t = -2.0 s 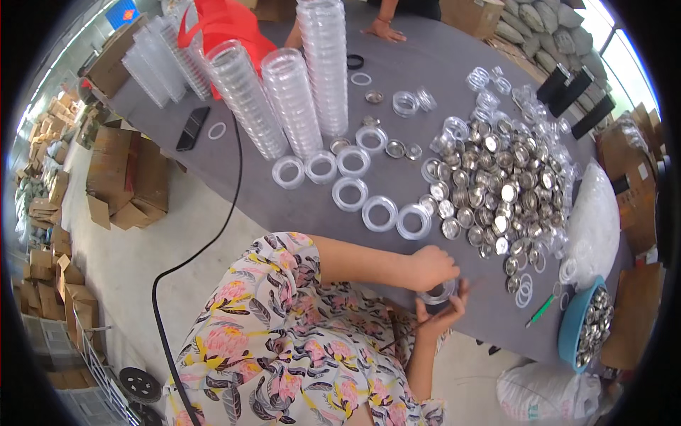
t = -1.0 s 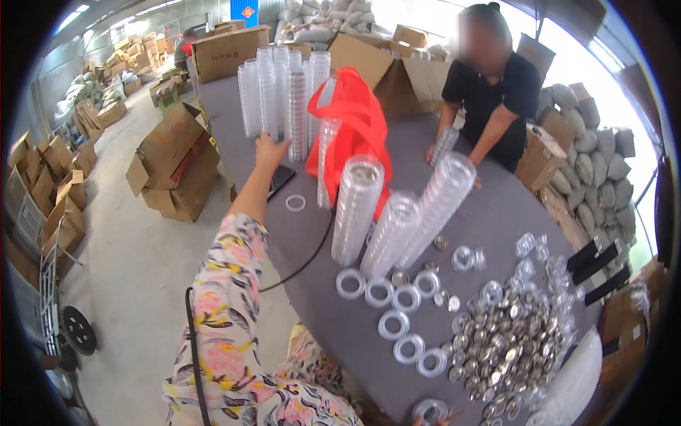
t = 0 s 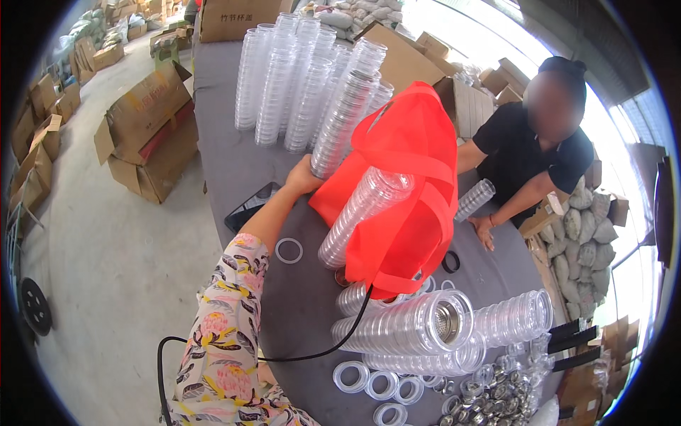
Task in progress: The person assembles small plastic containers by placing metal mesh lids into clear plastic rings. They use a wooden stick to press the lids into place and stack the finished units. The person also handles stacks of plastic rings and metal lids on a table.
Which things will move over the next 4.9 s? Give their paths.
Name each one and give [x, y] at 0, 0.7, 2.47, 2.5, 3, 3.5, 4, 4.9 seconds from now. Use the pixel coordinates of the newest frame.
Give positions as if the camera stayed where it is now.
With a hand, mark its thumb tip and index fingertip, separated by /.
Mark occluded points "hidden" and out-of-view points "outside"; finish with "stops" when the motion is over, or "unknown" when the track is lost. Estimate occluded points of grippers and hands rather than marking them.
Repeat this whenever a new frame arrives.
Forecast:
tall stack of clear plastic rings with metal lids: [342, 125] [376, 128] hidden hidden hidden hidden hidden hidden
left hand: [330, 181]/[316, 158] [361, 181]/[358, 168] outside outside outside [463, 391]/[472, 385] [433, 397]/[440, 396] [434, 393]/[438, 391]

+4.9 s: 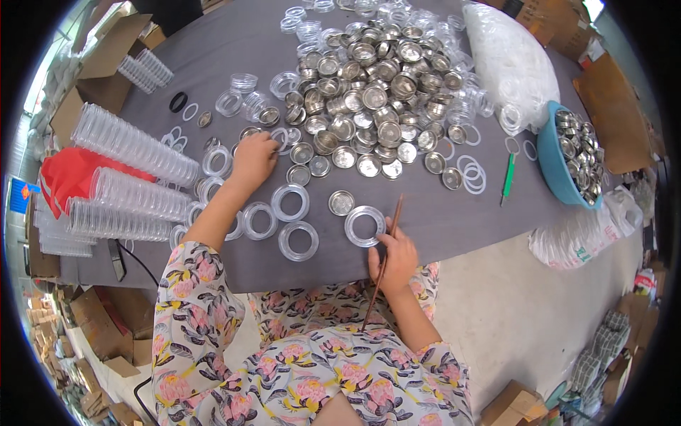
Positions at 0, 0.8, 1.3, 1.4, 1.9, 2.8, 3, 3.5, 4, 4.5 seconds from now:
brown wooden stick: [384, 262] [381, 259] [360, 243] [342, 251] [416, 252] [419, 252] [418, 253] [415, 250] [435, 231] [460, 253]
clear plastic ring: [365, 226] [368, 226] [340, 227] [324, 224] stops
clear plastic ring: hidden hidden hidden hidden [288, 84] [335, 60] [390, 227] [386, 219] [381, 218] [374, 255]
thin white gasket ring: [279, 140] [279, 140] [279, 140] [283, 142] [281, 120] [326, 51] [394, 209] [383, 216] hidden hidden
left hand: [274, 154]/[275, 149] [347, 237]/[356, 231] [281, 166]/[283, 154] [282, 159]/[281, 150] [273, 119]/[274, 110] [316, 52]/[323, 55] [385, 194]/[388, 200] [377, 220]/[386, 214] [374, 242]/[383, 232] [376, 275]/[371, 244]
right hand: [371, 247]/[381, 236] [363, 242]/[383, 229] [337, 247]/[355, 229] [322, 245]/[338, 224] [408, 234]/[421, 224] [405, 238]/[419, 232] [410, 236]/[422, 229] [414, 234]/[422, 225] [429, 232]/[428, 221] [461, 226]/[430, 262]

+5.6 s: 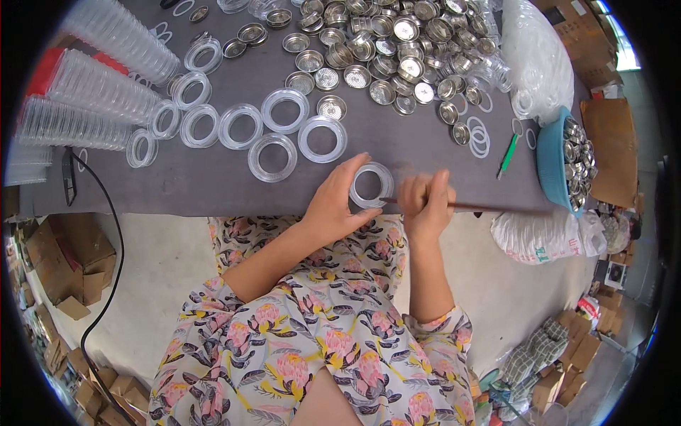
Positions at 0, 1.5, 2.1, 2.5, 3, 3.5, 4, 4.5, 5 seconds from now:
brown wooden stick: [464, 207] [465, 203] [466, 181] [479, 208] [498, 229] [502, 231] [471, 212] [490, 211] [480, 174]
clear plastic ring: [322, 140] [377, 181] [373, 182] [377, 179] [377, 179] hidden hidden hidden hidden
clear plastic ring: [284, 111] [284, 111] [284, 111] [284, 111] [355, 138] [380, 186] stops
left hand: [374, 212]/[366, 156] [379, 209]/[378, 143] [380, 208]/[375, 140] [382, 204]/[381, 142] [348, 170]/[357, 161] [364, 216]/[370, 211] [378, 217]/[380, 153] [379, 214]/[380, 153] [385, 214]/[381, 153]
right hand: [452, 169]/[424, 208] [468, 173]/[430, 210] [447, 147]/[416, 193] [474, 169]/[435, 206] [511, 195]/[464, 216] [520, 200]/[470, 225] [473, 176]/[434, 216] [472, 168]/[442, 215] [461, 142]/[442, 193]

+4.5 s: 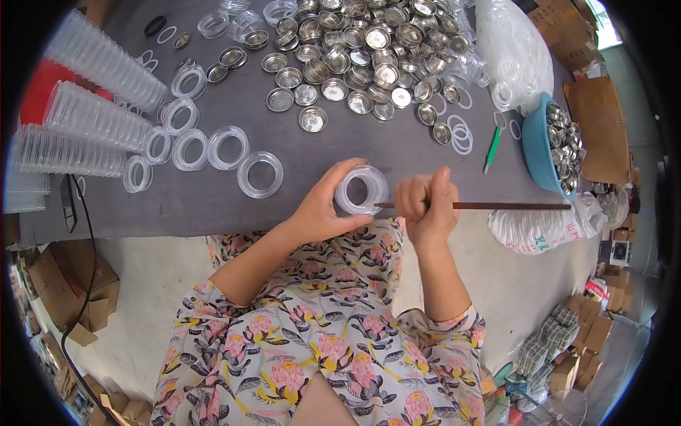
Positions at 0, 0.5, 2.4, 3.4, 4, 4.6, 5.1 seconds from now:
brown wooden stick: [472, 206] [459, 171] [457, 203] [464, 182] [483, 163] [474, 199] [499, 225]
clear plastic ring: [188, 81] [188, 81] [365, 185] [366, 186] [367, 184] [361, 180] [364, 177]
left hand: [367, 221]/[362, 161] [373, 220]/[363, 161] [371, 217]/[364, 152] [377, 216]/[369, 153] [376, 213]/[363, 151] [290, 120]/[290, 111] [357, 204]/[363, 198]
right hand: [449, 165]/[426, 215] [437, 142]/[424, 193] [476, 171]/[436, 211] [465, 143]/[424, 186] [440, 120]/[420, 175] [489, 164]/[453, 205] [526, 194]/[482, 224]

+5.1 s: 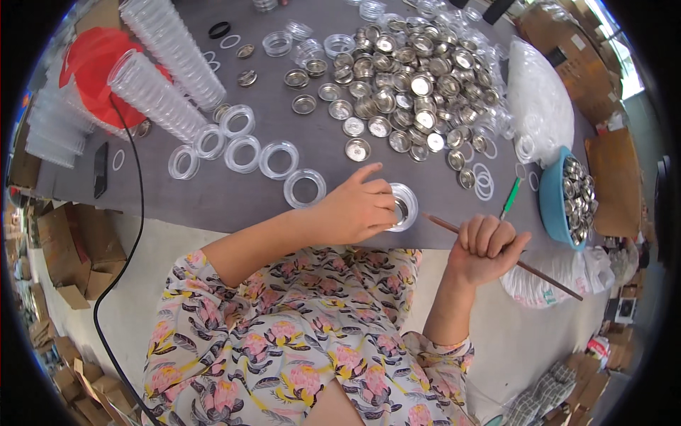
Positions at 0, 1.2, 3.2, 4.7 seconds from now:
brown wooden stick: [507, 258] [479, 209] [357, 198] [456, 232]
clear plastic ring: [396, 207] [394, 210] [148, 133] [148, 133]
clear plastic ring: [183, 162] [183, 162] [184, 163] [380, 209]
left hand: [386, 230]/[392, 225] [398, 237]/[401, 184] [194, 178]/[181, 162] [383, 232]/[376, 192]
right hand: [532, 232]/[492, 256] [464, 172]/[442, 216] [354, 175]/[323, 211] [470, 214]/[430, 240]

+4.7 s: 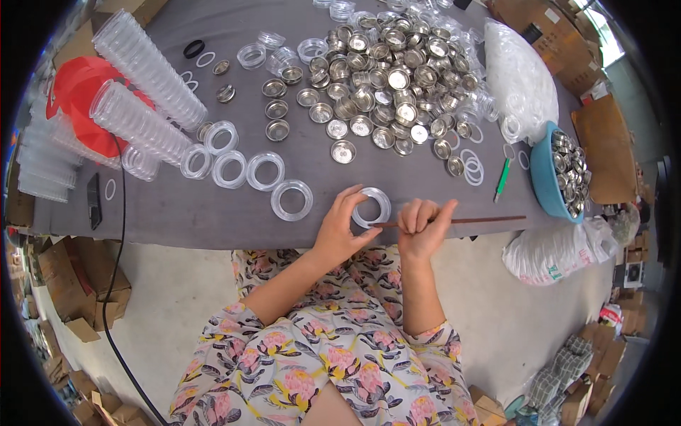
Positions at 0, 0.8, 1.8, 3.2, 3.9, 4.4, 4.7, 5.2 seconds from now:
brown wooden stick: [449, 220] [434, 188] [468, 232] [469, 238] [442, 220] [441, 231] [438, 235] [458, 245]
thin white gasket ring: [469, 162] [469, 162] [469, 162] [469, 162] [469, 162] [469, 165] [422, 164] [371, 205]
left hand: [377, 230]/[364, 191] [377, 232]/[360, 189] [310, 157]/[313, 151] [294, 121]/[295, 110] [419, 154]/[428, 148] [459, 167]/[463, 161] [405, 149]/[404, 144] [354, 202]/[355, 194]
right hand: [460, 201]/[424, 232] [420, 161]/[397, 202] [475, 208]/[435, 233] [487, 219]/[447, 240] [444, 214]/[441, 206] [445, 221]/[447, 210] [445, 220]/[446, 209] [472, 227]/[442, 213]

